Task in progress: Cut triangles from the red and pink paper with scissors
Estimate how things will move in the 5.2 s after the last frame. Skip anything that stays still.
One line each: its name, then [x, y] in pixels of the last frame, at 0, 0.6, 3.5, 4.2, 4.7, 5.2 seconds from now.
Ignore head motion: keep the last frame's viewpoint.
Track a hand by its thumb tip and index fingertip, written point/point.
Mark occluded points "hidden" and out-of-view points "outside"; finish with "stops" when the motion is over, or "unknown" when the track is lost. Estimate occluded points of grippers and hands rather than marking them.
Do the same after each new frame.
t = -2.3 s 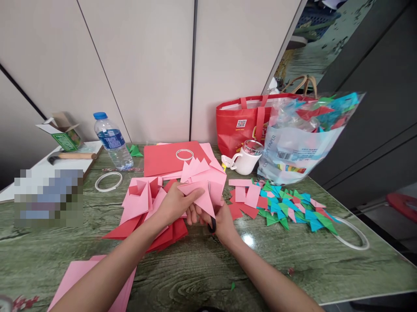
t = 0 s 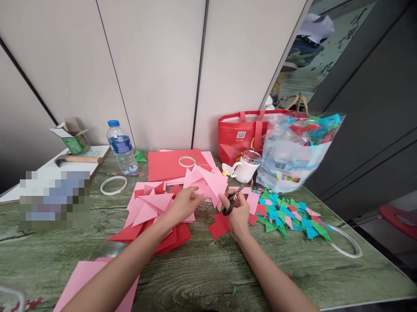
black-handled scissors: [233, 199] [216, 210] [210, 217] stops
folded pink paper: [210, 185] [197, 165] [203, 187] hidden hidden [203, 190]
right hand: [220, 197]/[226, 196] [203, 212]/[206, 206] [197, 217]/[196, 214] [199, 219]/[195, 210] stops

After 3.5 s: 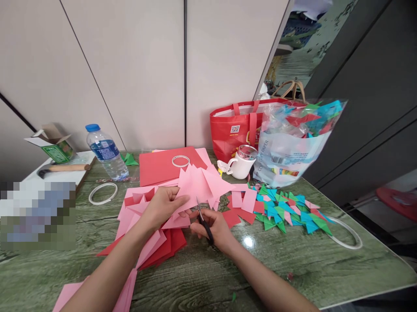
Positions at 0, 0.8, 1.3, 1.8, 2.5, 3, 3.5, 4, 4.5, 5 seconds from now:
folded pink paper: [194, 193] hidden hidden [194, 196] [194, 198] [192, 201] [193, 206] stops
right hand: [190, 226]/[190, 220] [191, 229]/[188, 217] [191, 226]/[189, 218] [190, 230]/[189, 219] [191, 225]/[191, 220] [191, 226]/[192, 222] [191, 229]/[196, 225] stops

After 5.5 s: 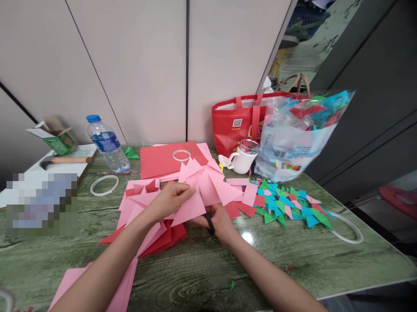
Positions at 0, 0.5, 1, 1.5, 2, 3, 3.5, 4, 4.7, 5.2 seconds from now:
black-handled scissors: [209, 222] [209, 222] [209, 223] [202, 218] [197, 224] [209, 224] [208, 224] [209, 228] [206, 220] [201, 221]
folded pink paper: [194, 202] [194, 202] [194, 202] [183, 193] [177, 206] [193, 215] [192, 215] [194, 216] [190, 217] [152, 206]
left hand: [196, 190]/[185, 203] [197, 191]/[185, 203] [197, 191]/[182, 202] [187, 178]/[173, 189] [188, 187]/[177, 198] [199, 193]/[186, 204] [198, 193]/[185, 203] [197, 192]/[185, 203] [195, 194]/[183, 204] [161, 185]/[163, 185]
right hand: [191, 221]/[192, 209] [191, 221]/[193, 217] [189, 219]/[191, 213] [189, 227]/[196, 217] [197, 247]/[187, 196] [191, 229]/[189, 212] [191, 226]/[191, 216] [192, 226]/[192, 218] [192, 223]/[193, 221] [188, 227]/[190, 224]

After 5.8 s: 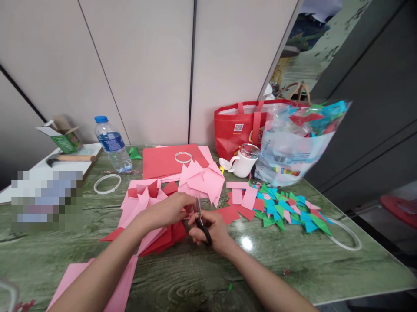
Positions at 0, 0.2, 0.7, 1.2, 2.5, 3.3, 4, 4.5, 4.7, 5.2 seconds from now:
black-handled scissors: [201, 223] [209, 215] [219, 197] [197, 209] [189, 223] stops
folded pink paper: [212, 182] [212, 182] [204, 177] [166, 177] [173, 184] stops
left hand: [187, 213]/[195, 216] [191, 201]/[195, 189] [192, 205]/[197, 195] [176, 188]/[174, 192] [180, 194]/[178, 209] [181, 196]/[178, 211] [181, 196]/[180, 211] [180, 195]/[181, 210] [180, 195]/[180, 210] [178, 194]/[177, 209]
right hand: [188, 231]/[190, 226] [197, 217]/[198, 213] [206, 192]/[211, 190] [182, 213]/[186, 200] [176, 233]/[179, 223] [175, 236]/[178, 224] [175, 236]/[179, 226] [174, 234]/[180, 228] [175, 233]/[181, 228] [176, 233]/[177, 223]

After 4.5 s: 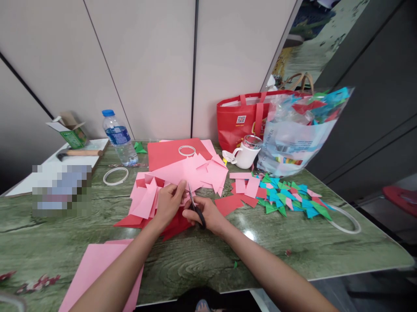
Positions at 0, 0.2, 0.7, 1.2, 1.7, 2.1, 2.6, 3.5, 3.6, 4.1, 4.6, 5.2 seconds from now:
folded pink paper: [178, 174] [178, 174] [178, 173] [180, 175] [180, 175] [180, 174] [183, 178] stops
right hand: [182, 215]/[187, 212] [183, 215]/[188, 213] [184, 214]/[184, 208] [183, 216]/[184, 209] [184, 213]/[187, 211] [184, 212]/[187, 211] [184, 216]/[193, 205] [185, 209]/[191, 207] [185, 209]/[190, 206] [185, 214]/[185, 202] [186, 210]/[189, 204] [185, 209]/[188, 209]

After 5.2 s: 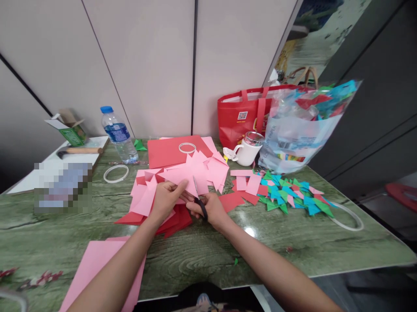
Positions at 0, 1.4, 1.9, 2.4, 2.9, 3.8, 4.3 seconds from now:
left hand: [190, 183]/[190, 197] [180, 177]/[180, 191] [190, 183]/[190, 203] [190, 184]/[188, 204] [189, 183]/[185, 205] [191, 185]/[185, 206] [191, 187]/[187, 205]
right hand: [185, 206]/[189, 206] [192, 208]/[188, 186] [190, 210]/[190, 196] [190, 207]/[191, 199] stops

